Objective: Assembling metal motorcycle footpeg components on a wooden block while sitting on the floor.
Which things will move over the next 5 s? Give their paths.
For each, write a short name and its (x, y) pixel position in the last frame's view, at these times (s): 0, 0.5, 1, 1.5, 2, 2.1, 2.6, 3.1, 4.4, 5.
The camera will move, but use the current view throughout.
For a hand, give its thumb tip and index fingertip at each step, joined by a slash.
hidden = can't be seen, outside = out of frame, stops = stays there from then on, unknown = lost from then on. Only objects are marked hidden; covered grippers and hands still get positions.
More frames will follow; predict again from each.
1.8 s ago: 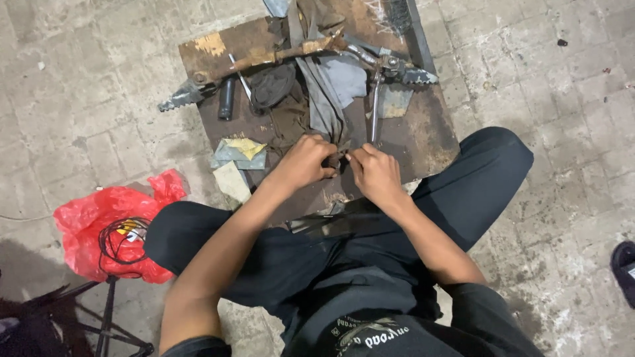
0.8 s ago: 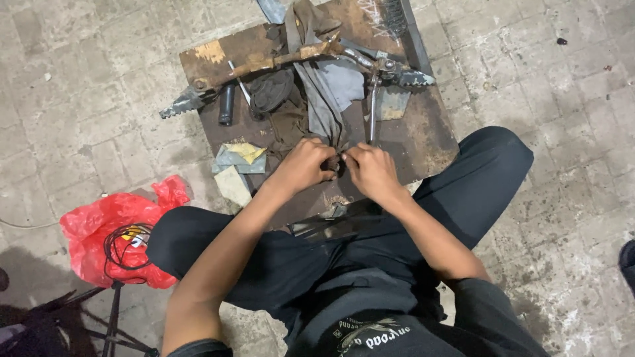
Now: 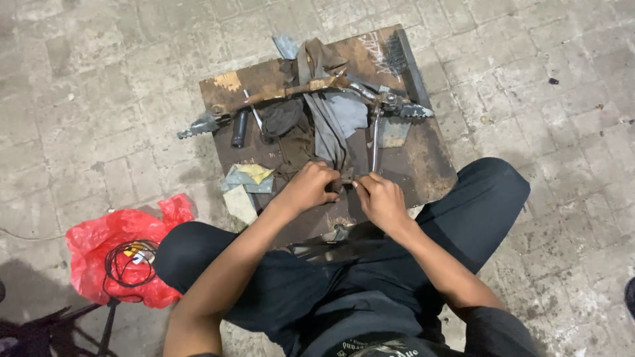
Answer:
small dark sandpaper piece: (354, 182) (359, 178) (358, 178) (354, 177) (349, 180) (347, 178) (358, 175) (347, 179) (363, 160) (367, 148)
left hand: (334, 198)/(336, 182) (331, 197)/(332, 183) (334, 198)/(334, 184) (336, 198)/(336, 182) (336, 198)/(338, 181) (337, 198)/(338, 180) (338, 198)/(337, 181) (337, 199)/(336, 184) (332, 169)/(334, 164) (348, 182)/(346, 182)
right hand: (359, 184)/(360, 188) (362, 181)/(363, 181) (363, 179)/(366, 181) (360, 180)/(360, 179) (355, 178)/(349, 178) (353, 180)/(347, 179) (367, 177)/(361, 173) (356, 181)/(357, 185) (369, 156)/(362, 161) (373, 147)/(367, 146)

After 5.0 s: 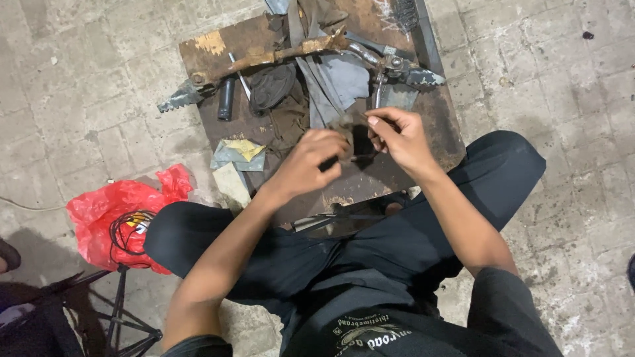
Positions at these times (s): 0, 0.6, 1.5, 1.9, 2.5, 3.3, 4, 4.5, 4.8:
small dark sandpaper piece: (365, 120) (368, 119) (353, 121) (361, 137) (353, 148) (339, 171) (345, 148) (340, 164) (373, 123)
left hand: (342, 160)/(340, 159) (331, 141)/(326, 134) (305, 145)/(299, 146) (300, 136)/(304, 134) (305, 142)/(312, 116) (298, 147)/(323, 122) (288, 145)/(324, 123) (283, 141)/(315, 117) (281, 135)/(287, 119)
right hand: (373, 120)/(365, 117) (375, 123)/(366, 119) (362, 132)/(358, 124) (355, 136)/(351, 129) (345, 146)/(343, 140) (335, 175)/(335, 169) (346, 147)/(343, 141) (342, 164)/(346, 166) (374, 130)/(371, 129)

